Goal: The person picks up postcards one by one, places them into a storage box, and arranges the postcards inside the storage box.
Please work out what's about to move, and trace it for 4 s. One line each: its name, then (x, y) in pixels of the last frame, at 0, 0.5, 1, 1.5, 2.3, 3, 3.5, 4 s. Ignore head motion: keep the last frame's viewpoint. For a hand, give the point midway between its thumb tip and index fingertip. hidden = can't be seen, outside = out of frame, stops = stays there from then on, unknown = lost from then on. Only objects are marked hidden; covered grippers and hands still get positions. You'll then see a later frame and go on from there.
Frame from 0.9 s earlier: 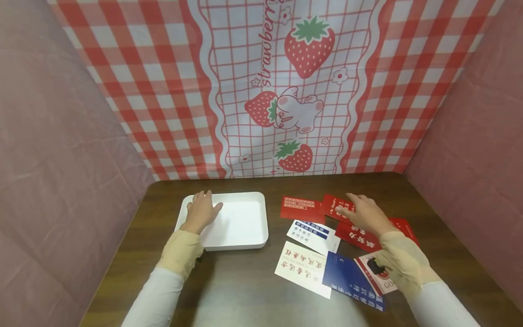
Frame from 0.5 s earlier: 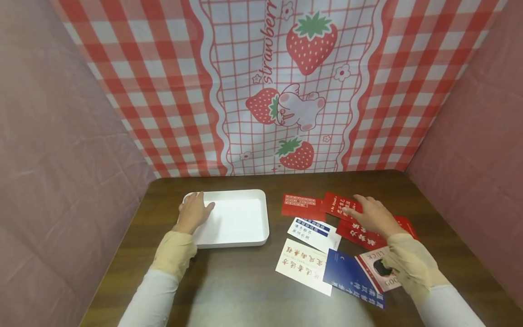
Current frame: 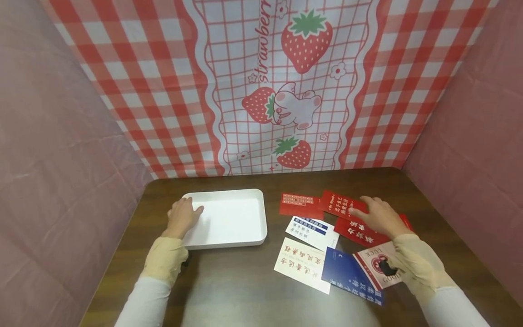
red "GOOD LUCK 99.9%" postcard: (401, 222) (401, 222) (401, 222) (401, 222) (401, 222) (381, 220) stops
left hand: (202, 202) (196, 206) (191, 210) (186, 211) stops
right hand: (358, 204) (368, 210) (375, 214) (381, 219) (387, 223) (393, 225) (397, 227) (401, 227)

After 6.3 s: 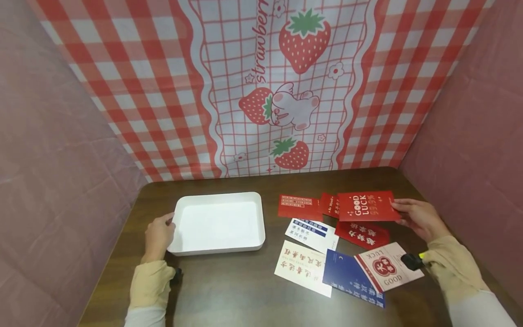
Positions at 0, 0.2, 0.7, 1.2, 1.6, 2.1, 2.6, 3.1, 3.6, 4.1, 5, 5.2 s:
red "GOOD LUCK 99.9%" postcard: hidden (363, 203) (357, 199) (345, 194) (335, 190) (323, 187) (311, 187) (303, 187) (293, 188) (282, 189) (261, 196) (256, 197)

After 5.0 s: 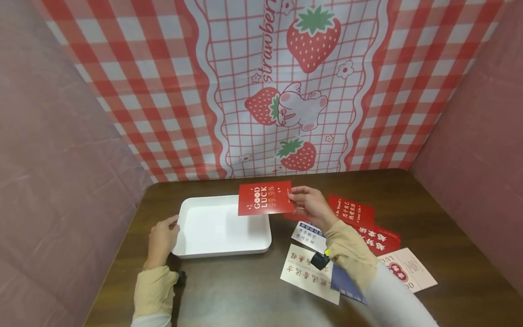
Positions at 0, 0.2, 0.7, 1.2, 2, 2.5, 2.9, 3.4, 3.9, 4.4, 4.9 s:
red "GOOD LUCK 99.9%" postcard: (266, 198) (262, 200) (251, 207) (239, 216) (232, 228) stops
right hand: (294, 193) (290, 195) (278, 201) (265, 208) (255, 218) (255, 219) (256, 219) (263, 209) (280, 200) (293, 196) (305, 194)

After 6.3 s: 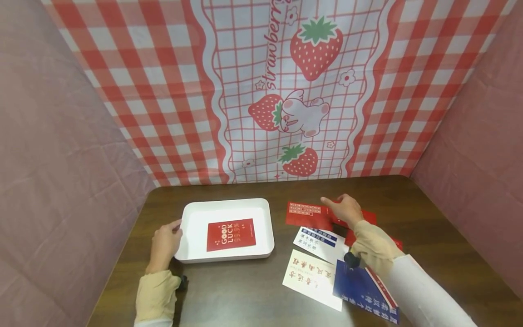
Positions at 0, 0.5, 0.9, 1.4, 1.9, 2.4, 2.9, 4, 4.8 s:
red "Be Myself, Love Life" postcard: (365, 216) (365, 216) (365, 216) (349, 216) (349, 214) (352, 216) (352, 216) (354, 215) (349, 208)
right hand: (334, 199) (344, 205) (351, 209) (355, 212) (354, 217) (361, 217) (370, 217) (379, 209) (372, 200)

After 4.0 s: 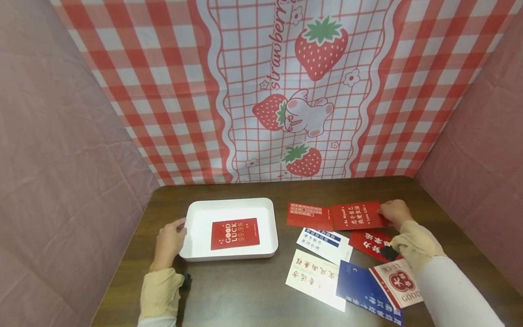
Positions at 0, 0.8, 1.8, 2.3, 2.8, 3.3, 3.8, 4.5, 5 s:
red "Be Myself, Love Life" postcard: (359, 215) (354, 208) (332, 194) (322, 190) (315, 190) (311, 189) (304, 191) (291, 193) (284, 196)
right hand: (384, 209) (377, 200) (360, 189) (353, 186) (348, 186) (343, 184) (335, 185) (322, 187) (314, 190)

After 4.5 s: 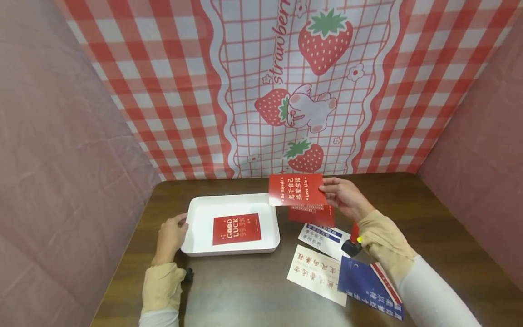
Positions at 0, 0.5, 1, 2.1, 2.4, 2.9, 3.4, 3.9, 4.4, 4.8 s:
red "Be Myself, Love Life" postcard: (297, 190) (290, 193) (283, 195) (268, 201) (263, 202) (253, 211) (249, 219) (246, 225) (241, 229) (239, 231)
right hand: (324, 184) (316, 186) (310, 188) (294, 193) (288, 194) (277, 202) (270, 210) (268, 215) stops

